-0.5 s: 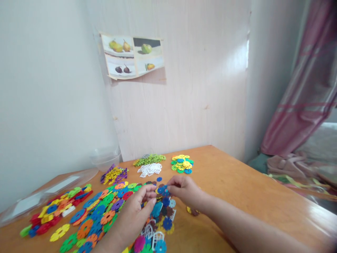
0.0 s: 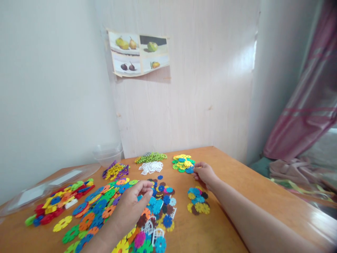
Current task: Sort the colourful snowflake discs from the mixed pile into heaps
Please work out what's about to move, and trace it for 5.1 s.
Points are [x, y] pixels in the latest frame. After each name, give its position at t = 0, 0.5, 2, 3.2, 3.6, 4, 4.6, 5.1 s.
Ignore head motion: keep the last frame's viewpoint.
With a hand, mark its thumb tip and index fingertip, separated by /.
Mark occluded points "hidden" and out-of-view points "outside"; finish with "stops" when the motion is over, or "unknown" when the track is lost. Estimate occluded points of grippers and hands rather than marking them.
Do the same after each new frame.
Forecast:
orange snowflake disc: [146, 213] [146, 213] [144, 216] [184, 169] [192, 171] [190, 171] stops
left hand: [153, 189]/[154, 186] [152, 189]/[153, 188] [140, 222]/[142, 213] [152, 204]/[153, 205] [150, 205]/[153, 206] [149, 204]/[152, 206] [146, 208]/[154, 203] [150, 207]/[156, 200]
right hand: [192, 170]/[195, 168] [194, 172]/[194, 169] [176, 182]/[175, 182] [187, 170]/[187, 170] [194, 172]/[194, 170] [193, 174]/[194, 171] [192, 174]/[192, 172] [185, 172]/[184, 172]

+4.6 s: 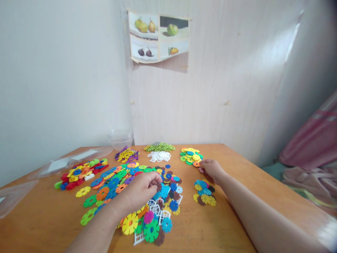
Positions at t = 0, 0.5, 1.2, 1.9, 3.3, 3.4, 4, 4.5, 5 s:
light blue snowflake disc: hidden hidden hidden hidden hidden [174, 179] [180, 181] [203, 185] hidden
left hand: [155, 190]/[162, 187] [158, 190]/[165, 185] [167, 183]/[168, 179] [155, 172]/[156, 173] [158, 183]/[163, 184] [160, 182]/[165, 183] [166, 183]/[170, 175] [156, 174]/[159, 173] [158, 178]/[162, 178]
right hand: [200, 167]/[199, 165] [193, 163]/[192, 164] [187, 182]/[184, 180] [200, 183]/[197, 183] [181, 182]/[182, 185] [180, 184]/[179, 186] [183, 178]/[185, 183] [203, 181]/[206, 181] [178, 187]/[175, 181]

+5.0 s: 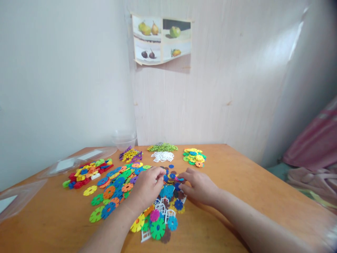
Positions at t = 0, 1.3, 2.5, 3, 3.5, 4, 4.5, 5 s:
dark blue snowflake disc: [179, 204] [179, 204] [207, 181] [208, 182] [208, 182] hidden hidden hidden
light blue snowflake disc: hidden hidden hidden hidden [175, 187] [202, 182] [204, 184] hidden
left hand: [163, 177]/[166, 177] [159, 190]/[167, 187] [160, 192]/[165, 190] [161, 188]/[164, 188] [174, 186]/[175, 184] [169, 184]/[172, 185] [170, 194]/[171, 193] [166, 193]/[170, 193]
right hand: [182, 186]/[179, 180] [203, 174]/[203, 176] [205, 176]/[204, 175] [202, 171]/[204, 173] [178, 190]/[177, 191] [203, 179]/[205, 179] [203, 179]/[208, 179] [191, 182]/[194, 183]

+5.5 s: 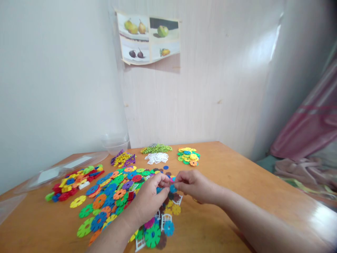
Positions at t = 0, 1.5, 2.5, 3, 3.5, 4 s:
left hand: [169, 187]/[171, 184] [158, 180]/[161, 181] [159, 183]/[162, 185] [165, 191]/[168, 188] [166, 191]/[168, 189] [165, 189]/[166, 194]
right hand: [178, 186]/[179, 188] [177, 183]/[178, 187] [194, 176]/[194, 176] [175, 189]/[172, 187] [175, 183]/[175, 186] [173, 185]/[172, 190]

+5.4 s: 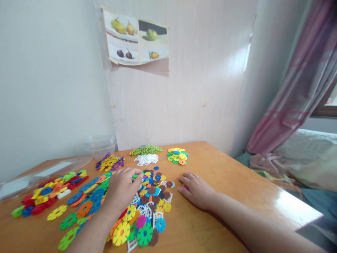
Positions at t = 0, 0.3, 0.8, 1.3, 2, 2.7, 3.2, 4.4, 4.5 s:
magenta snowflake disc: [186, 188] [190, 196] hidden hidden hidden hidden hidden [188, 202] [188, 202]
white plastic fence piece: hidden hidden hidden [135, 199] [135, 199] [135, 199] [133, 200] [148, 161] [150, 161]
left hand: [142, 175]/[142, 176] [134, 171]/[135, 172] [120, 169]/[121, 172] [111, 169]/[113, 170] [119, 172]/[121, 175] [127, 172]/[128, 177] [127, 174]/[129, 177] [120, 170]/[122, 173] [119, 170]/[121, 173]
right hand: [179, 190]/[179, 183] [183, 197]/[180, 189] [183, 197]/[180, 187] [170, 189]/[168, 188] [143, 203]/[137, 200] [142, 199]/[140, 197] [137, 200]/[136, 201] [151, 161]/[151, 161] [153, 159]/[153, 159]

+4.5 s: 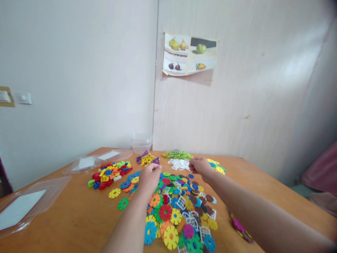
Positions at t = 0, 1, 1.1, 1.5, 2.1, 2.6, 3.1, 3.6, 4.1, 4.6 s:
white plastic fence piece: hidden hidden hidden [177, 184] [178, 178] [176, 177] [186, 165] [184, 164] hidden hidden
left hand: [162, 167]/[162, 170] [162, 168]/[162, 173] [163, 169]/[163, 173] [166, 170]/[165, 176] [175, 171]/[175, 178] [174, 176]/[176, 175] [166, 171]/[168, 171] [164, 176]/[167, 177] [162, 175]/[165, 177] [162, 177]/[164, 179]

